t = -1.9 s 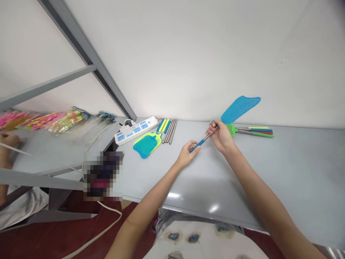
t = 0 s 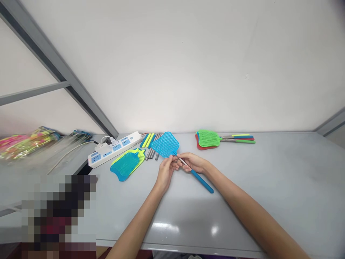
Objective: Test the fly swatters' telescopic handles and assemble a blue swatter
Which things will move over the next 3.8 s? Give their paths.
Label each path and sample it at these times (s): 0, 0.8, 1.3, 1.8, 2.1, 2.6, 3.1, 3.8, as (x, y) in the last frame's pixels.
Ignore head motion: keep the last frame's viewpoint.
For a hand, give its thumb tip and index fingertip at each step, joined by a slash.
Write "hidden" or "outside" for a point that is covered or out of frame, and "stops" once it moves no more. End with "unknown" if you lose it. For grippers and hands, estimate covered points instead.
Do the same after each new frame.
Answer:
blue telescopic fly swatter: (177, 156) (174, 160) (182, 157) (181, 164) (180, 165) (163, 158) (166, 158) (167, 157)
left hand: (173, 156)/(179, 159) (173, 158)/(177, 163) (181, 150)/(181, 161) (182, 156)/(180, 158) (179, 154)/(179, 163) (158, 146)/(165, 157) (161, 147)/(170, 155) (162, 148)/(170, 156)
right hand: (177, 155)/(178, 163) (176, 159)/(174, 170) (184, 156)/(182, 162) (181, 165)/(184, 172) (181, 164)/(182, 172) (180, 167)/(179, 179) (182, 166)/(183, 175) (182, 162)/(174, 164)

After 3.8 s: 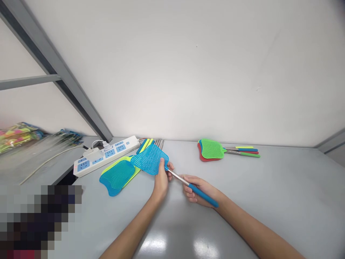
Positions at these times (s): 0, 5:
blue telescopic fly swatter: (169, 170) (188, 173)
right hand: (186, 177)/(177, 179) (202, 163)/(195, 172)

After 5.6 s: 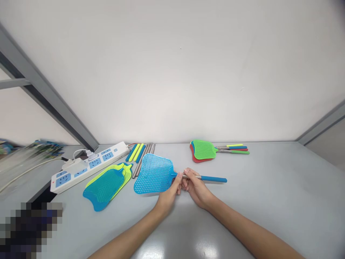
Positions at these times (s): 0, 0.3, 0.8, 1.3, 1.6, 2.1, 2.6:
left hand: (180, 175)/(180, 188) (177, 173)/(177, 186) (177, 173)/(174, 184) (174, 171)/(173, 188) (173, 172)/(172, 186) (179, 176)/(177, 189) (175, 174)/(176, 191)
right hand: (186, 170)/(187, 182) (181, 176)/(183, 181) (180, 175)/(184, 182) (181, 175)/(182, 178) (178, 178)/(180, 181) (180, 178)/(182, 187) (182, 177)/(185, 185)

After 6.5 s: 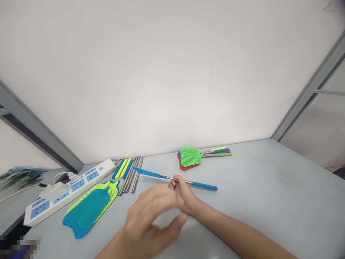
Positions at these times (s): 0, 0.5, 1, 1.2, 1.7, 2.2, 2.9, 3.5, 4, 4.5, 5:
blue telescopic fly swatter: (170, 178) (174, 178) (165, 190) (164, 189) (164, 191) (163, 192) (162, 191) (163, 189) (163, 191) (165, 191) (166, 193)
right hand: (176, 176)/(176, 186) (179, 175)/(178, 187) (169, 185)/(171, 197) (169, 186)/(172, 197) (167, 187)/(170, 199) (166, 188)/(170, 199) (166, 187)/(171, 199) (165, 187)/(171, 197) (166, 188)/(172, 197) (169, 188)/(176, 196) (173, 189)/(180, 201)

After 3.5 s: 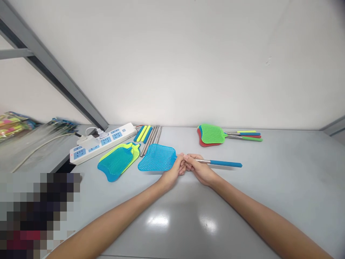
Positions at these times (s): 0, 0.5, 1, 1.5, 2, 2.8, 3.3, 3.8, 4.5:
left hand: (184, 153)/(182, 165) (185, 154)/(181, 164) (185, 154)/(178, 166) (186, 156)/(180, 170) (182, 154)/(181, 169) (179, 154)/(183, 169) (187, 158)/(189, 173) (186, 157)/(182, 174) (181, 153)/(181, 171)
right hand: (186, 157)/(190, 167) (186, 158)/(191, 167) (189, 158)/(196, 168) (193, 160)/(199, 172) (193, 159)/(197, 171) (193, 160)/(194, 172) (192, 162)/(191, 174) (190, 161)/(194, 173) (193, 160)/(200, 169)

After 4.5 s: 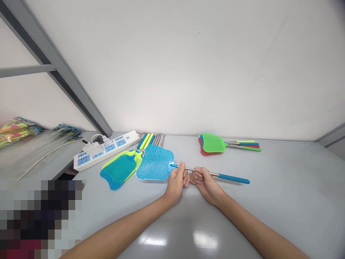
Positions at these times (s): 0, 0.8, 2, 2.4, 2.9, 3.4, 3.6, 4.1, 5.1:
blue telescopic fly swatter: (184, 168) (184, 166) (182, 164) (162, 176) (164, 175) (163, 176) (164, 175) (165, 177) (163, 182)
left hand: (185, 162)/(184, 179) (178, 159)/(180, 176) (176, 159)/(178, 173) (196, 171)/(194, 187) (195, 169)/(198, 185) (194, 169)/(197, 185) (194, 168)/(197, 186) (195, 168)/(192, 185) (196, 171)/(195, 188)
right hand: (196, 168)/(203, 178) (201, 165)/(208, 174) (208, 164)/(215, 174) (197, 174)/(202, 187) (196, 173)/(203, 185) (198, 172)/(205, 183) (198, 172)/(206, 183) (199, 170)/(207, 183) (200, 174)/(205, 188)

